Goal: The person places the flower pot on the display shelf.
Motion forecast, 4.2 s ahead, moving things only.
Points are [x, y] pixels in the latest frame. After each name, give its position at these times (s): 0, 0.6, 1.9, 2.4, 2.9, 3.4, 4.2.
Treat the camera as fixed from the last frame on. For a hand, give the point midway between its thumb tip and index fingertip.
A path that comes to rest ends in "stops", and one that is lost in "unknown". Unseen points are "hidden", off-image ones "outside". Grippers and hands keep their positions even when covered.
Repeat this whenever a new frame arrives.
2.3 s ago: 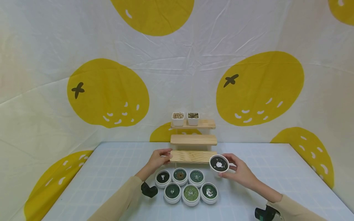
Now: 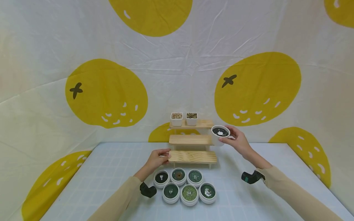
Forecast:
tall white pot with black filling: [220, 134] [218, 127] [210, 119] [208, 118] stops
right hand: [222, 133] [219, 124] [212, 117] [212, 118] [212, 118] [214, 117] [218, 130]

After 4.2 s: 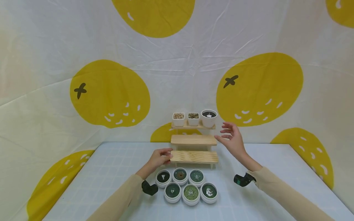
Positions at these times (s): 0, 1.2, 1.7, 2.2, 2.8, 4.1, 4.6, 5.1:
round white pot with dark green filling: [209, 193] [209, 193] [209, 193] [209, 193] [209, 193] [209, 190] [209, 180] [203, 167]
right hand: [220, 130] [213, 165] [212, 177] [213, 189] [210, 193] [209, 192] [209, 182] [203, 168]

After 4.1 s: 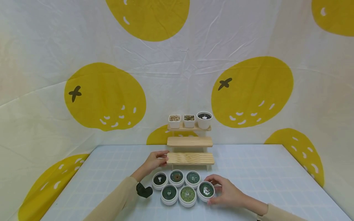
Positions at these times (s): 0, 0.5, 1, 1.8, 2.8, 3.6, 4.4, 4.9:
round white pot with dark green filling: [206, 191] [206, 181] [199, 168] [189, 154] [181, 140] [178, 137] [176, 137] [175, 136]
right hand: [206, 193] [205, 182] [199, 169] [189, 155] [180, 141] [178, 138] stops

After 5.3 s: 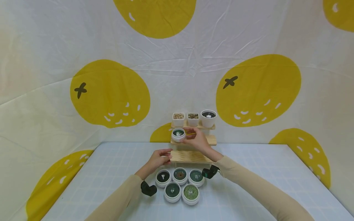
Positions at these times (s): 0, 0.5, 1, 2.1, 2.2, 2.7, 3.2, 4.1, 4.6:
round white pot with teal filling: [196, 177] [196, 177] [196, 177] [196, 177] [196, 177] [196, 177] [196, 177] [201, 177] [205, 173]
right hand: [182, 136] [188, 142] [194, 156] [205, 177] [204, 178] [199, 178] [196, 178] [201, 180] [205, 176]

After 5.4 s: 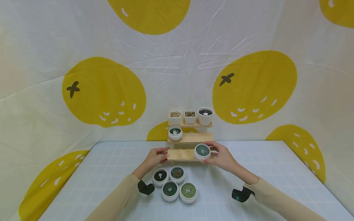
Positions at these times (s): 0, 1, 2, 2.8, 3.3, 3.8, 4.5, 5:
round white pot with teal filling: [202, 152] [194, 135] [191, 134] stops
right hand: [202, 153] [194, 136] [192, 134] [193, 133] [194, 134] [196, 143] [197, 159] [195, 171]

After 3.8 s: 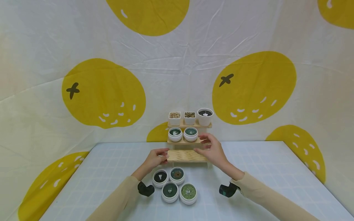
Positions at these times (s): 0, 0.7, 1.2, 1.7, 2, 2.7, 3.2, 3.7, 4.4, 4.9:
round white pot with light green filling: [188, 193] [188, 193] [188, 193] [188, 193] [188, 193] [188, 193] [188, 193] [188, 193] [194, 184] [198, 174]
right hand: [196, 143] [197, 159] [195, 172] [192, 183] [191, 188] [188, 193] [188, 195] [188, 196] [193, 186] [197, 176]

